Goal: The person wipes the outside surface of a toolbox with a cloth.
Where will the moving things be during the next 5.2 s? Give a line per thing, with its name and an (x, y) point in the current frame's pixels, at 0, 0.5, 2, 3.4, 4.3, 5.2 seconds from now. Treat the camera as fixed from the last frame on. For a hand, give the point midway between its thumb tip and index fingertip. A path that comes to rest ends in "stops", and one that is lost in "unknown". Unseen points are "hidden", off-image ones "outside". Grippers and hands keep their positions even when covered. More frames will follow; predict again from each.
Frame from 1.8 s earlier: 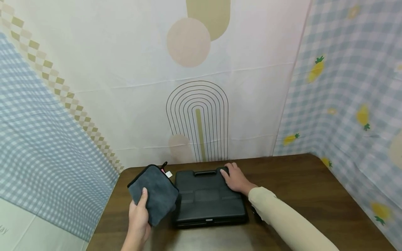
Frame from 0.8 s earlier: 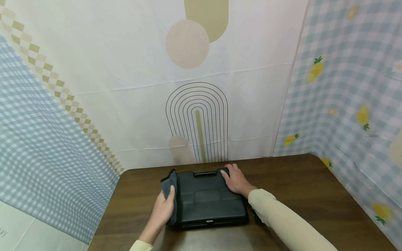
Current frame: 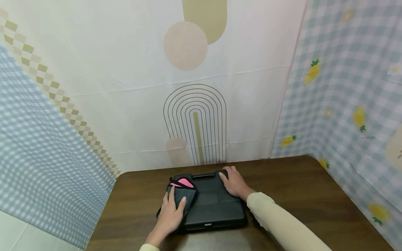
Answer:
dark gray and pink cloth: (179, 201) (180, 196) (183, 181) (199, 178) (189, 180) (181, 183)
left hand: (182, 190) (180, 184) (190, 171) (210, 170) (197, 171) (181, 173)

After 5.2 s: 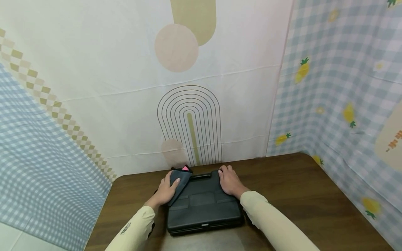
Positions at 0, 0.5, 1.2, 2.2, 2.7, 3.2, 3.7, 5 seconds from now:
dark gray and pink cloth: (177, 184) (175, 198) (177, 220) (180, 207) (180, 192) (181, 190) (194, 186) hidden
left hand: (177, 174) (173, 187) (178, 217) (190, 200) (190, 183) (192, 182) (207, 179) unknown

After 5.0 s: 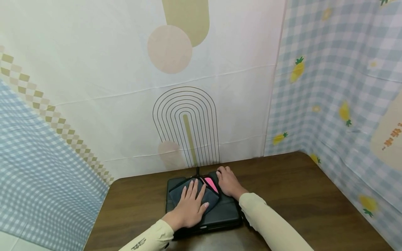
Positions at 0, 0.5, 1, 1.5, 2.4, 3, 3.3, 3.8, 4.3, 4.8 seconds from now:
dark gray and pink cloth: hidden (199, 217) (199, 216) (198, 216) (174, 221) (175, 213) (174, 197) (174, 188) (175, 186) (181, 183)

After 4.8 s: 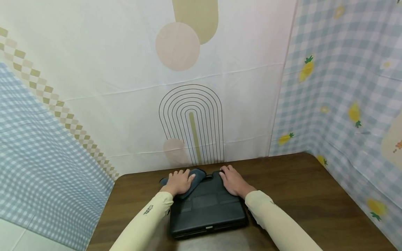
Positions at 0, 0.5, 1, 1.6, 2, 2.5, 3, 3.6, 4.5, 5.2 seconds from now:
dark gray and pink cloth: (185, 181) (196, 179) (195, 180) (189, 181) (182, 185) (178, 191) (178, 199) (179, 214) (188, 212) (209, 209)
left hand: (194, 172) (206, 172) (205, 173) (196, 173) (185, 175) (175, 183) (176, 192) (179, 207) (202, 213) (224, 212)

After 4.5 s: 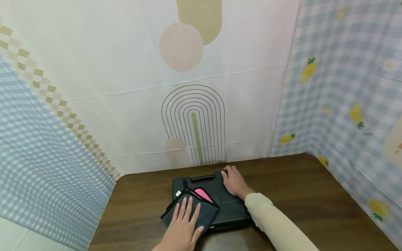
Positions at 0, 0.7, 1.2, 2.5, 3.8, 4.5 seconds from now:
dark gray and pink cloth: (190, 213) (211, 209) (207, 210) (187, 203) (196, 182) (199, 181)
left hand: (204, 214) (226, 213) (219, 213) (196, 196) (205, 175) (211, 176)

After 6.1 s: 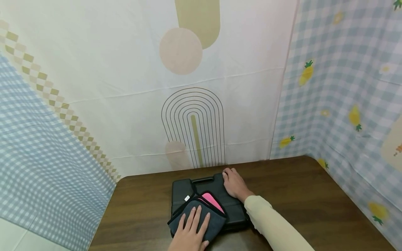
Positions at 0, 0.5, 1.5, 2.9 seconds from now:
dark gray and pink cloth: (198, 217) (200, 216) (182, 217) (180, 186)
left hand: (213, 229) (218, 221) (192, 218) (178, 180)

